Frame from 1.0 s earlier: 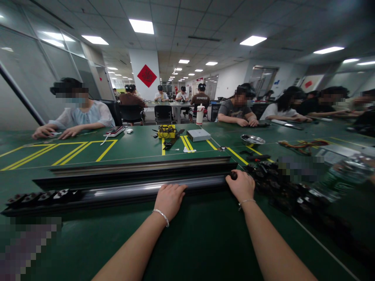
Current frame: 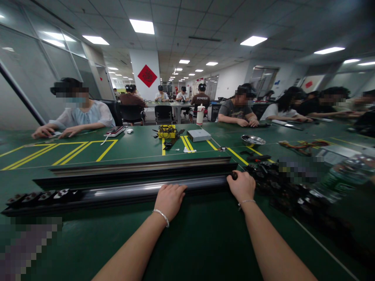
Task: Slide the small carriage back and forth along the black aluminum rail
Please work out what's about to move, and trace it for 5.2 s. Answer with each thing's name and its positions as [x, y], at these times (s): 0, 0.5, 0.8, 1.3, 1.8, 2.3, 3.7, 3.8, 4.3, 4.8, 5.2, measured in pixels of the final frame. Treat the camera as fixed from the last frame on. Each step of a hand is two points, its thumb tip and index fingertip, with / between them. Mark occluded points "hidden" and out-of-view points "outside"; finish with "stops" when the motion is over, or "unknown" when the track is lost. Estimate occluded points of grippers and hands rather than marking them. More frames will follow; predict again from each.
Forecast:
right hand: [231, 176]/[233, 173] [231, 176]/[234, 172] [232, 176]/[234, 172] [232, 176]/[235, 173] [232, 176]/[236, 172] [232, 176]/[235, 172] [233, 176]/[237, 172] [234, 176]/[238, 172] [234, 176]/[237, 172] [235, 176]/[241, 174] [236, 176]/[241, 173]

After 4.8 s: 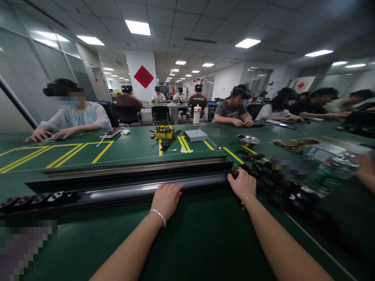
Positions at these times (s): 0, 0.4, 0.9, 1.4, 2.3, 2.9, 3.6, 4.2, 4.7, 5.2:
small black carriage: [235, 174] [235, 174] [237, 175] [238, 174] [240, 175] [240, 174] [241, 175] [243, 174] stops
right hand: [231, 175]/[236, 172] [231, 175]/[237, 171] [232, 174]/[237, 171] [232, 174]/[239, 169] [232, 174]/[237, 171] [233, 173]/[238, 170] [233, 174]/[239, 174] [235, 174]/[242, 171] stops

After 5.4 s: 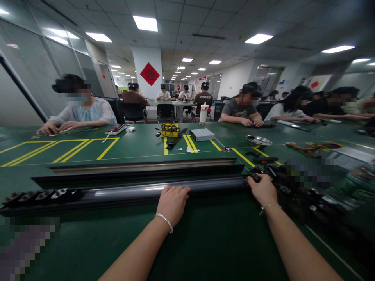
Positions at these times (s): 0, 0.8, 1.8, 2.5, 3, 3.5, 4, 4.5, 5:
small black carriage: [256, 178] [257, 177] [257, 177] [258, 177] [259, 177] [260, 176] [263, 177] stops
right hand: [248, 177]/[256, 176] [250, 176]/[256, 174] [252, 177]/[256, 172] [253, 176]/[256, 172] [253, 176]/[256, 171] [254, 176]/[259, 171] [255, 176]/[262, 174] [256, 176]/[263, 174] [258, 176]/[264, 172]

